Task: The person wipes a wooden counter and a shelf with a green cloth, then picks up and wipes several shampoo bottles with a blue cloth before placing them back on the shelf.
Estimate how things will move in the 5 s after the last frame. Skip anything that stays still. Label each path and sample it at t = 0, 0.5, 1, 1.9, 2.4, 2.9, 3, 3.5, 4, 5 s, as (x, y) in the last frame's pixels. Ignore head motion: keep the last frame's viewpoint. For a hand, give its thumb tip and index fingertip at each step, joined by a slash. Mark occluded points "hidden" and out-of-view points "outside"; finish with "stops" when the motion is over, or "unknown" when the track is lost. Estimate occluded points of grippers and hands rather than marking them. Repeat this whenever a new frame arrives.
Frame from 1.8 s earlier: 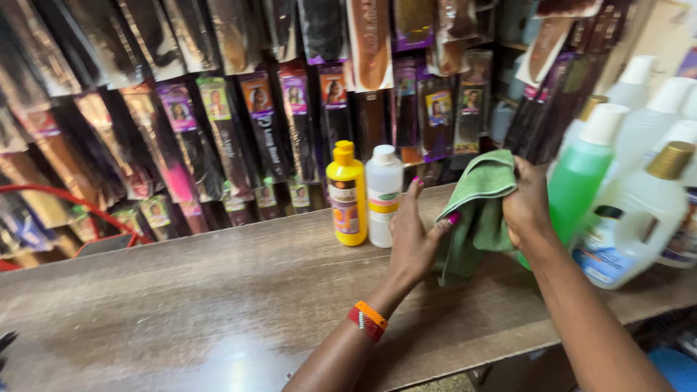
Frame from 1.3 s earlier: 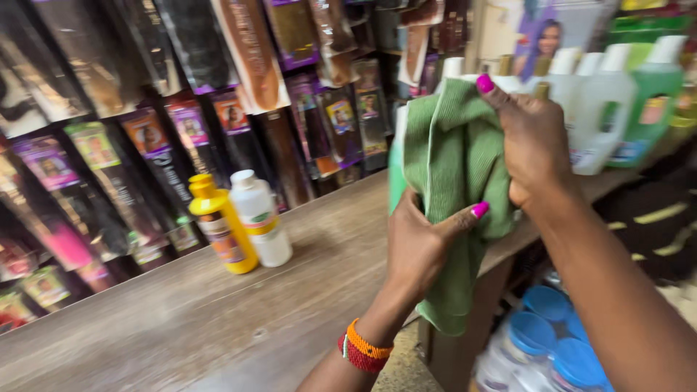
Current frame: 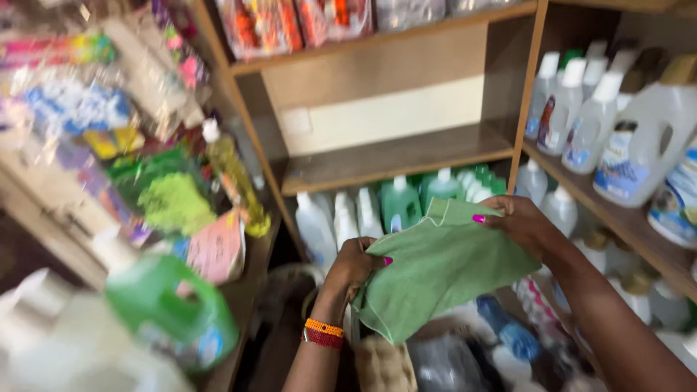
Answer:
green cloth: (441, 265) (413, 153) (445, 139) (322, 150) (326, 160) (399, 152) (377, 151) (306, 160) (301, 170) (340, 150)
left hand: (387, 258)/(386, 250) (399, 131)/(392, 126) (445, 139)/(438, 131) (314, 152)/(315, 144) (335, 167)/(320, 155) (390, 149)/(388, 138) (369, 149)/(367, 139) (297, 162)/(296, 160) (312, 186)/(305, 181) (333, 153)/(326, 144)
right hand: (480, 219)/(477, 206) (434, 126)/(437, 114) (454, 138)/(464, 131) (323, 150)/(335, 145) (343, 164)/(338, 154) (396, 152)/(407, 139) (373, 151)/(382, 137) (299, 160)/(293, 157) (303, 168)/(293, 162) (332, 154)/(329, 143)

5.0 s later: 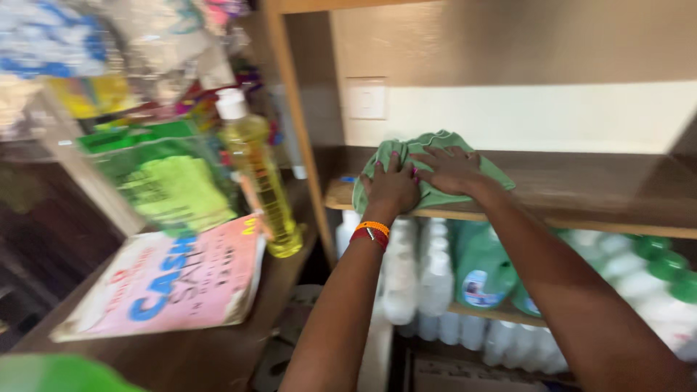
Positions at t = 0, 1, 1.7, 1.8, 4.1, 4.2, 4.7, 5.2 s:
green cloth: (427, 171) (608, 223) (564, 175) (560, 186) (589, 32) (608, 45) (487, 121) (456, 130)
left hand: (417, 177)/(409, 159) (594, 239)/(591, 206) (517, 180)/(519, 150) (523, 184)/(520, 160) (594, 55)/(633, 20) (584, 74)/(628, 42) (454, 136)/(473, 125) (436, 154)/(450, 135)
right hand: (414, 175)/(412, 154) (624, 226)/(652, 215) (610, 182)/(608, 144) (604, 188)/(599, 159) unknown

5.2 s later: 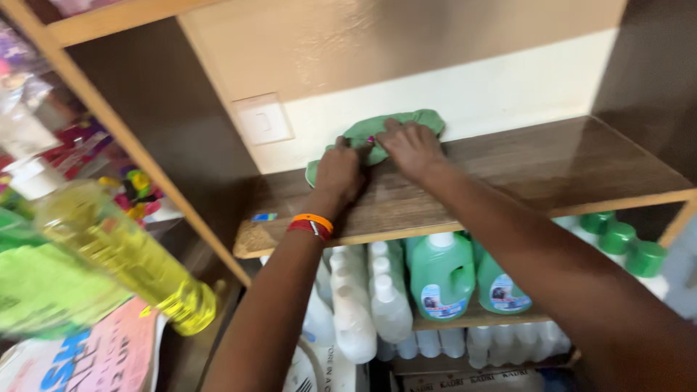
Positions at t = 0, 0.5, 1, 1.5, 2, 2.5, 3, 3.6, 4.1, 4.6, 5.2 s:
green cloth: (376, 136) (516, 95) (358, 140) (287, 147) (344, 183) (448, 150) (550, 167) outside hidden hidden hidden
left hand: (359, 168)/(370, 144) (511, 120)/(508, 116) (342, 155)/(343, 156) (274, 167)/(277, 166) (270, 163)/(283, 141) (426, 183)/(429, 156) (493, 183)/(495, 176) unknown
right hand: (400, 146)/(385, 139) (530, 95)/(527, 93) (374, 150)/(373, 146) (290, 155)/(296, 156) (369, 119)/(362, 118) (482, 164)/(468, 142) (580, 186)/(575, 162) outside unknown

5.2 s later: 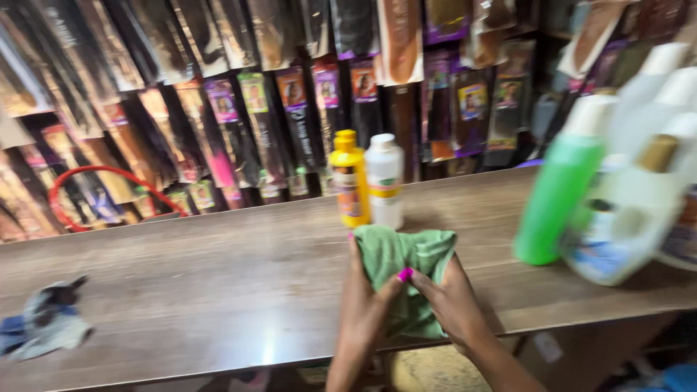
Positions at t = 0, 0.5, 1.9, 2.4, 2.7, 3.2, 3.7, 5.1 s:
green cloth: (405, 270) (175, 245) (204, 249) stops
blue and grey rag: (52, 321) (52, 321) (544, 306) (617, 333) (585, 289) (480, 277) (499, 243) (492, 186)
bright green shampoo bottle with white cap: (559, 187) (559, 187) (559, 187) (559, 187) (510, 196) (483, 218) (489, 214) (478, 220)
left hand: (400, 274)/(349, 231) (202, 240)/(175, 232) (497, 291)/(500, 284) (538, 235)/(497, 197) (514, 240)/(477, 207) (479, 267)/(460, 227) (486, 267)/(465, 228) (520, 262)/(499, 235)
right hand: (409, 269)/(415, 243) (218, 248)/(228, 215) (597, 270)/(583, 257) (638, 320)/(618, 301) (599, 299)/(584, 276) (491, 228)/(491, 220) (508, 242)/(533, 218) (473, 190)/(487, 175)

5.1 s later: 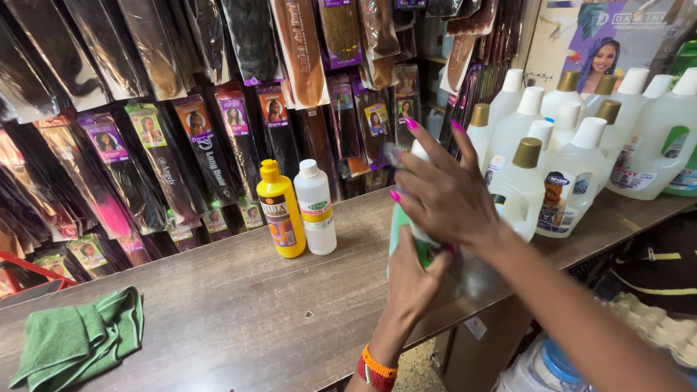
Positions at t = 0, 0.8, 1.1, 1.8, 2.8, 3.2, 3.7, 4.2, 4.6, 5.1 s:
blue and grey rag: (419, 191) (418, 222) (403, 178) (404, 180) (434, 287) (338, 332) (357, 154) (388, 183) (367, 220) (416, 211)
bright green shampoo bottle with white cap: (407, 223) (404, 211) (404, 236) (400, 234) (400, 216) (256, 262) (195, 262) (172, 276) stops
small white bottle with yellow-striped label: (316, 208) (316, 208) (316, 208) (316, 208) (316, 208) (316, 208) (316, 208) (368, 220) (367, 215) (387, 220)
left hand: (446, 253)/(423, 232) (406, 248)/(398, 227) (406, 238)/(403, 232) (413, 227)/(403, 221) (388, 229)/(371, 226) (239, 287)/(232, 281) (216, 290)/(183, 285) (371, 259)/(344, 229) (373, 252)/(358, 241) (395, 276)/(366, 247)
right hand: (398, 195)/(406, 179) (417, 220)/(428, 180) (377, 152)/(389, 150) (364, 171)/(366, 184) (401, 274)/(406, 227) (294, 316)/(293, 267) (348, 143)/(364, 123) (373, 177)/(373, 166) (342, 219)/(363, 191) (390, 168)/(372, 179)

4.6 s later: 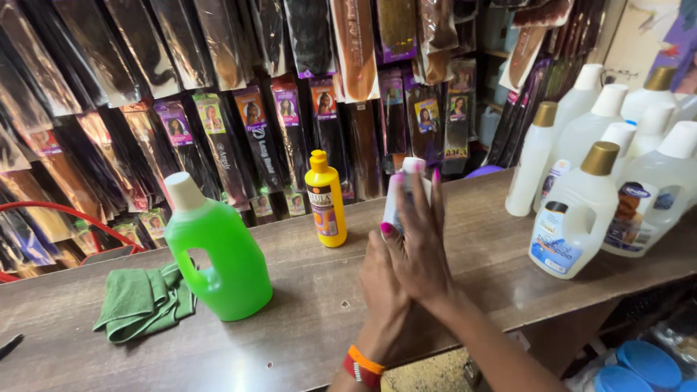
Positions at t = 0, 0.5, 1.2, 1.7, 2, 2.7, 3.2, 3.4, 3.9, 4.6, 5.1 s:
blue and grey rag: (405, 212) (458, 208) (423, 262) (357, 325) (335, 331) (373, 220) (398, 250) (457, 208) (424, 205) (419, 195) (407, 202)
small white bottle with yellow-striped label: (405, 207) (425, 214) (399, 214) (314, 233) (284, 244) (283, 247) stops
yellow bottle: (326, 200) (326, 200) (326, 200) (326, 200) (326, 200) (323, 193) (347, 214) (405, 236) (419, 203) (416, 237) (412, 218)
left hand: (409, 245)/(395, 233) (429, 272)/(402, 239) (399, 240)/(408, 226) (292, 254)/(301, 237) (286, 284)/(258, 266) (302, 277)/(255, 269) (380, 260)/(333, 220) (426, 274)/(392, 240) (432, 250)/(403, 242) (431, 272)/(397, 237) (385, 211)/(415, 204)
right hand: (379, 208)/(404, 182) (434, 161)/(414, 170) (434, 191)/(418, 182) (313, 284)/(324, 243) (285, 284)/(298, 247) (338, 190)/(360, 161) (376, 216)/(363, 192) (441, 123)/(400, 137) (429, 172)/(440, 147) (419, 170)/(419, 166) (415, 193)/(422, 158)

